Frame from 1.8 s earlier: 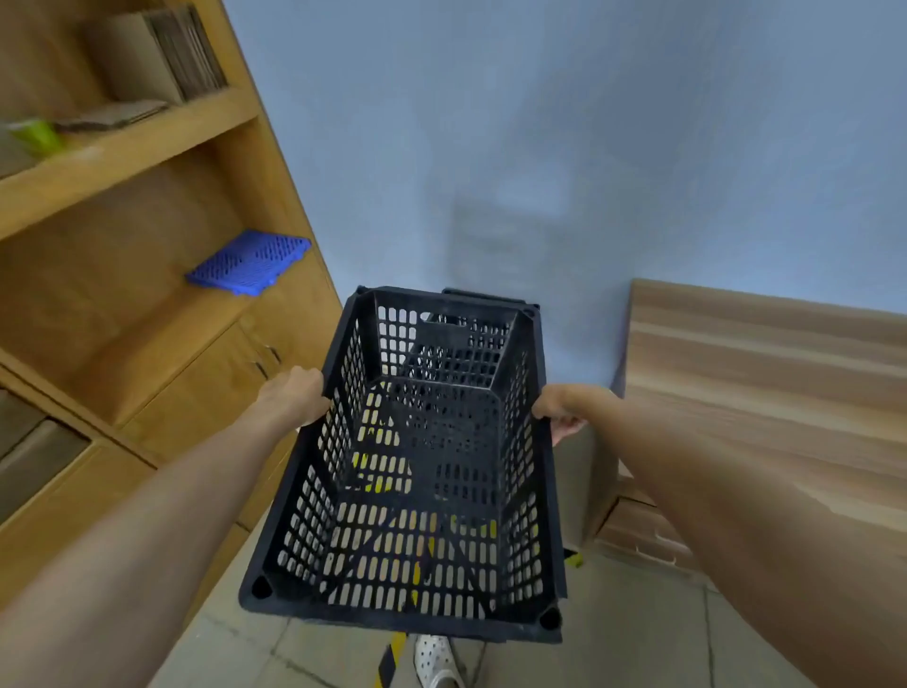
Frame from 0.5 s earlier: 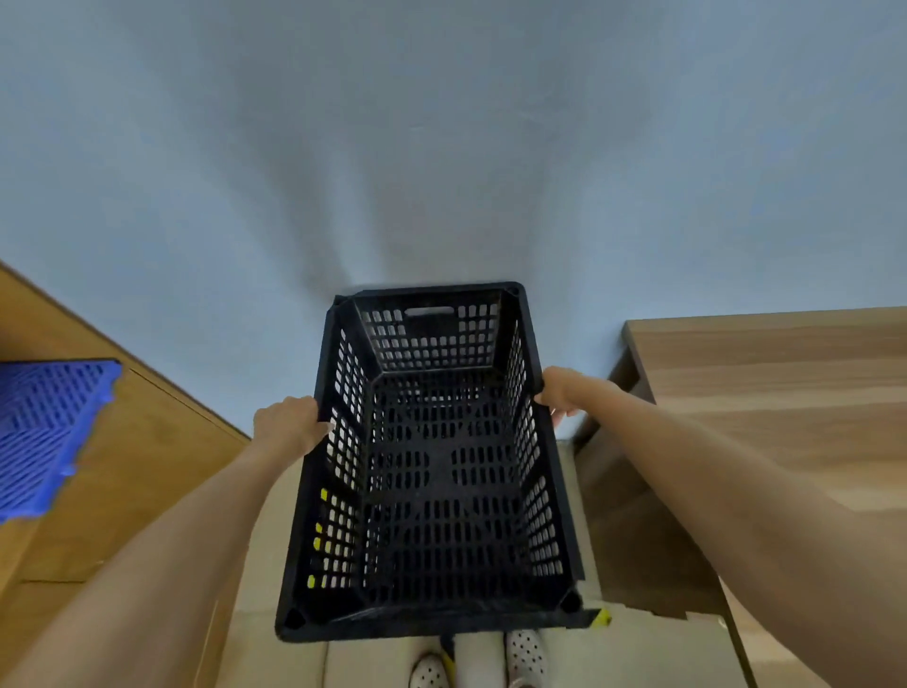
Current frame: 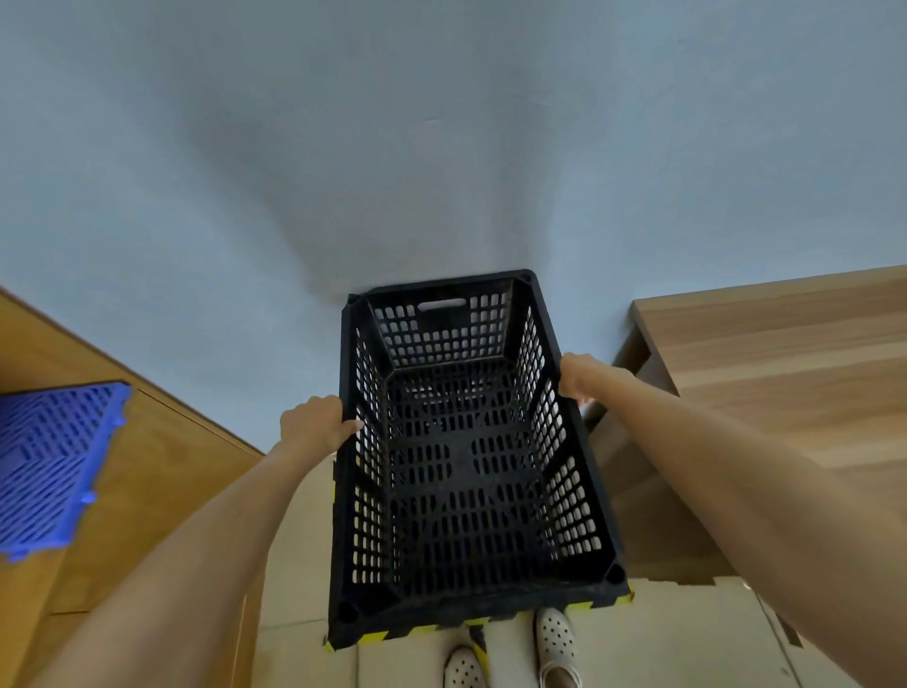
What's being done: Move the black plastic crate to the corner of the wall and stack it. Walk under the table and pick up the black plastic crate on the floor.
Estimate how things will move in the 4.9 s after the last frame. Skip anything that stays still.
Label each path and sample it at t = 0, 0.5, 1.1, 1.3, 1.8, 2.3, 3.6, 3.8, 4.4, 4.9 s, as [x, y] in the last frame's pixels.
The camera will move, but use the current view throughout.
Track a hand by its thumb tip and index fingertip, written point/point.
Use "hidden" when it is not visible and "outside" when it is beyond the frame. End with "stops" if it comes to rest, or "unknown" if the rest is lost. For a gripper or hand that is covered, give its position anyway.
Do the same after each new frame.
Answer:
black plastic crate: [461, 454] [468, 472] [495, 492] [495, 492] [495, 492] [495, 492] hidden hidden hidden hidden
left hand: [360, 417]/[332, 424] [355, 429]/[329, 437] [416, 444]/[404, 433] [501, 437]/[473, 432] [752, 468]/[708, 469] outside unknown
right hand: [570, 383]/[569, 382] [576, 400]/[578, 384] [587, 452]/[599, 418] [638, 484]/[658, 456] outside outside unknown

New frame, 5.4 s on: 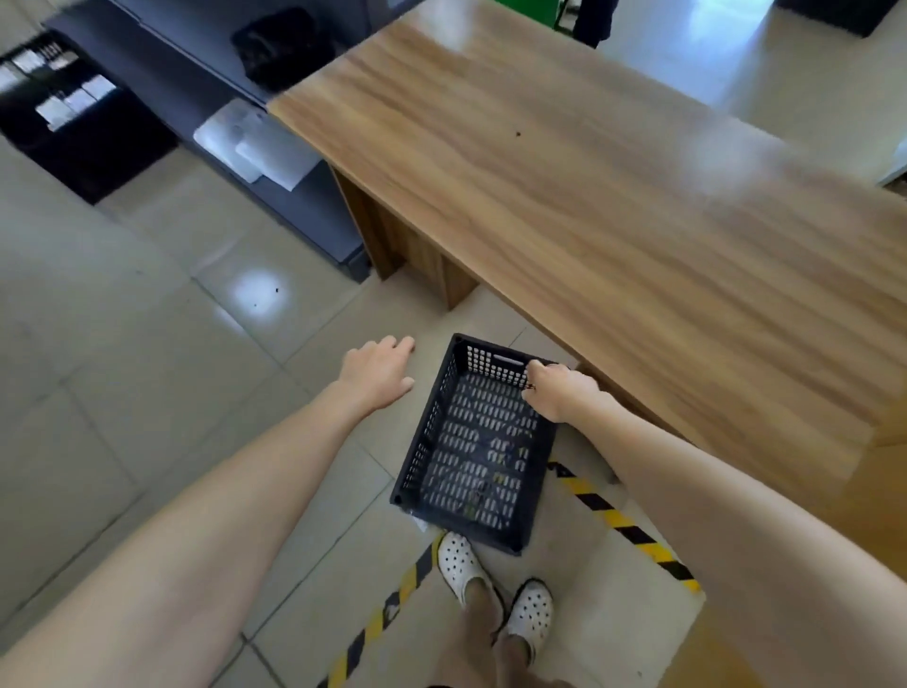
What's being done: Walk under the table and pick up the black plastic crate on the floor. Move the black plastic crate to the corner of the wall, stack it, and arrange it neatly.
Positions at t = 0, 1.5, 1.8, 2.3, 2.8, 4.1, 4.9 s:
black plastic crate with white label: [479, 443] [484, 442] [478, 454] [405, 464] [290, 449] outside outside
left hand: [413, 374]/[409, 345] [447, 433]/[417, 423] [432, 433]/[409, 435] [321, 458]/[305, 467] [120, 505]/[105, 525] outside unknown
right hand: [524, 383]/[534, 370] [534, 436]/[557, 435] [531, 434]/[554, 430] [468, 407]/[480, 392] [327, 345]/[333, 321] outside outside

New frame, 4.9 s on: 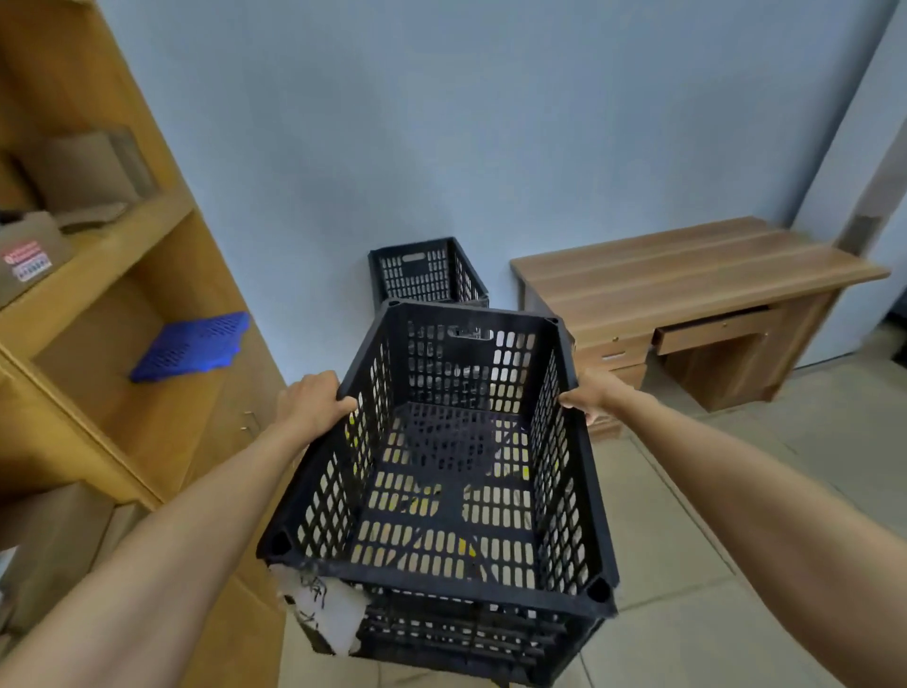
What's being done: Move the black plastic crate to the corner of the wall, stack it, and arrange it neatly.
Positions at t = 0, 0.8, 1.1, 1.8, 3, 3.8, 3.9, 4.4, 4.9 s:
black plastic crate with white label: [451, 475] [451, 275] [427, 251] [420, 225] [418, 227] [416, 230] [415, 230] [420, 229] [430, 216]
left hand: [350, 397]/[332, 399] [374, 227]/[360, 229] [361, 204]/[348, 209] [356, 191]/[349, 194] [357, 189]/[345, 194] [356, 195]/[342, 198] [355, 195]/[341, 198] [369, 200]/[347, 191] [423, 184]/[404, 186]
right hand: [559, 400]/[569, 405] [522, 218]/[530, 222] [495, 192]/[501, 191] [461, 170]/[467, 173] [461, 171]/[463, 170] [464, 174]/[464, 177] [463, 176]/[464, 179] [463, 174]/[467, 176] [466, 168]/[460, 166]

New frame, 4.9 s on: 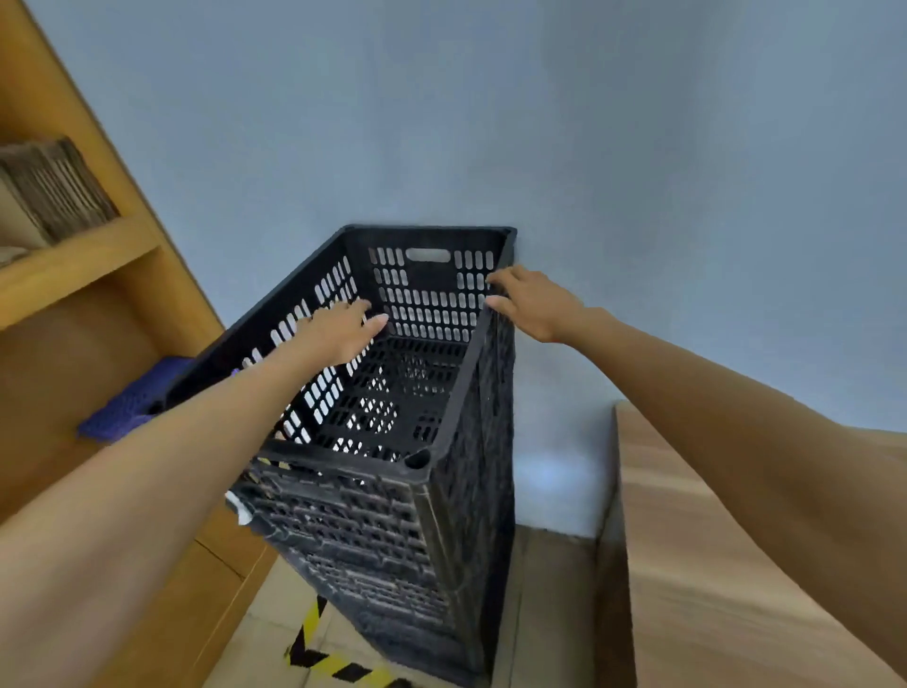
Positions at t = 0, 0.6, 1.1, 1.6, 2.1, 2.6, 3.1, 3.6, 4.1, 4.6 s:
black plastic crate: [404, 575] [404, 575] [404, 575] [480, 511] [481, 490] [482, 505] [482, 555] [467, 573] [491, 566] [509, 542]
black plastic crate with white label: [376, 390] [397, 379] [405, 386] [428, 376] [426, 358] [429, 366] [430, 402] [419, 404] [436, 412] [460, 394]
black plastic crate: [418, 631] [418, 631] [418, 631] [551, 577] [552, 548] [558, 564] [551, 643] [505, 676] [548, 659] [592, 625]
black plastic crate: [428, 660] [428, 660] [428, 660] [580, 624] [582, 588] [585, 603] [579, 685] outside outside [625, 670]
left hand: [384, 316]/[364, 303] [476, 341]/[458, 389] [490, 349]/[460, 409] [495, 353]/[455, 399] [477, 355]/[445, 395] [467, 371]/[435, 403] [430, 427]/[377, 441] [421, 426]/[393, 460] [429, 434]/[386, 465] [434, 419]/[384, 412]
right hand: [490, 295]/[492, 278] [473, 302]/[471, 280] [481, 319]/[476, 283] [498, 322]/[463, 276] [485, 307]/[462, 258] [486, 317]/[484, 283] [479, 366]/[491, 323] [484, 365]/[499, 327] [486, 370]/[505, 333] [498, 374]/[528, 336]

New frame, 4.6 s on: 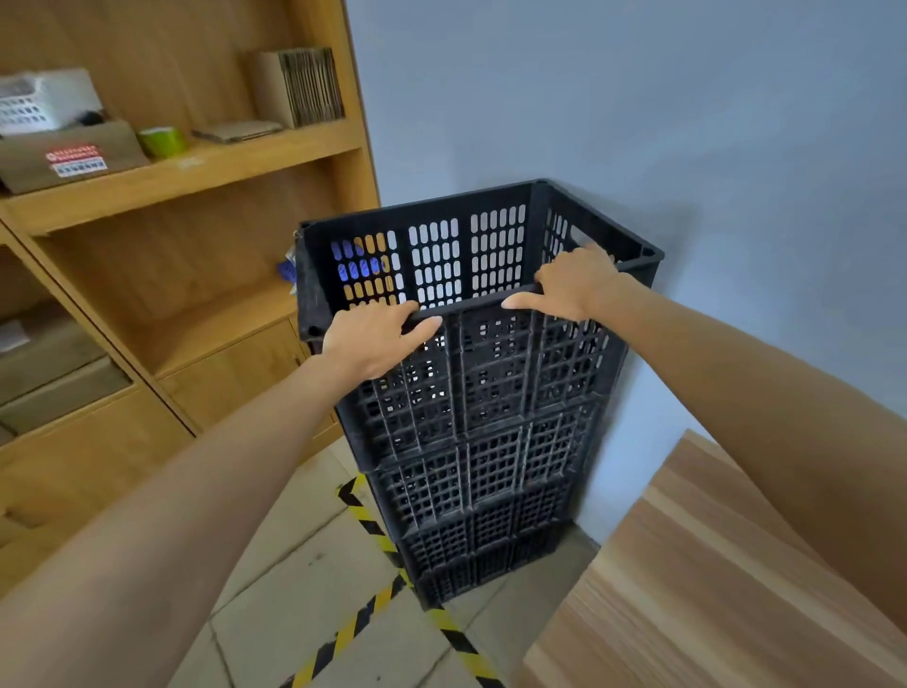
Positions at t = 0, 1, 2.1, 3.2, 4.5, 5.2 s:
black plastic crate: [479, 461] [438, 463] [349, 451] [278, 408] [249, 359] [264, 330]
black plastic crate with white label: [471, 312] [447, 316] [391, 314] [355, 301] [337, 276] [350, 256]
black plastic crate: [482, 528] [439, 521] [349, 505] [276, 458] [248, 402] [263, 367]
black plastic crate: [486, 569] [436, 556] [341, 537] [265, 482] [236, 422] [252, 383]
left hand: [434, 315]/[412, 303] [374, 295]/[345, 334] [315, 279]/[293, 319] [302, 260]/[282, 291] [305, 235]/[289, 260] [323, 210]/[308, 230]
right hand: [503, 307]/[563, 296] [466, 301]/[532, 315] [398, 314]/[469, 324] [360, 298]/[420, 323] [339, 273]/[382, 305] [331, 252]/[384, 269]

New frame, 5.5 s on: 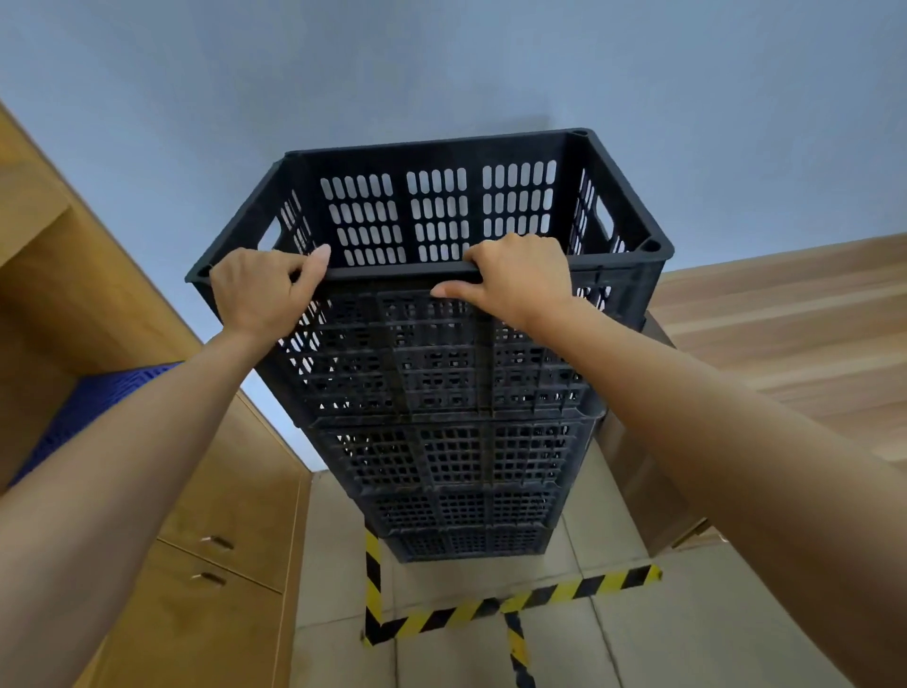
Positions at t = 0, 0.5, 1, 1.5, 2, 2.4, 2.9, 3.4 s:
black plastic crate: [453, 451] [463, 448] [480, 432] [505, 408] [517, 402] [498, 404] [452, 393] [447, 389]
black plastic crate with white label: [437, 279] [437, 274] [451, 263] [477, 252] [490, 247] [477, 251] [448, 245] [447, 240]
black plastic crate: [462, 508] [472, 502] [493, 485] [512, 463] [529, 454] [508, 452] [453, 441] [440, 440]
black plastic crate: [468, 543] [480, 536] [502, 518] [520, 493] [539, 482] [516, 478] [451, 470] [438, 469]
left hand: [320, 243]/[293, 294] [339, 263]/[298, 292] [353, 253]/[313, 285] [409, 241]/[357, 281] [364, 227]/[368, 281] [361, 229]/[359, 280] [342, 211]/[335, 260] [348, 212]/[343, 259]
right hand: [431, 289]/[485, 277] [438, 293]/[467, 261] [456, 278]/[483, 257] [490, 258]/[503, 222] [495, 255]/[511, 226] [493, 257]/[523, 230] [462, 249]/[500, 223] [467, 244]/[509, 224]

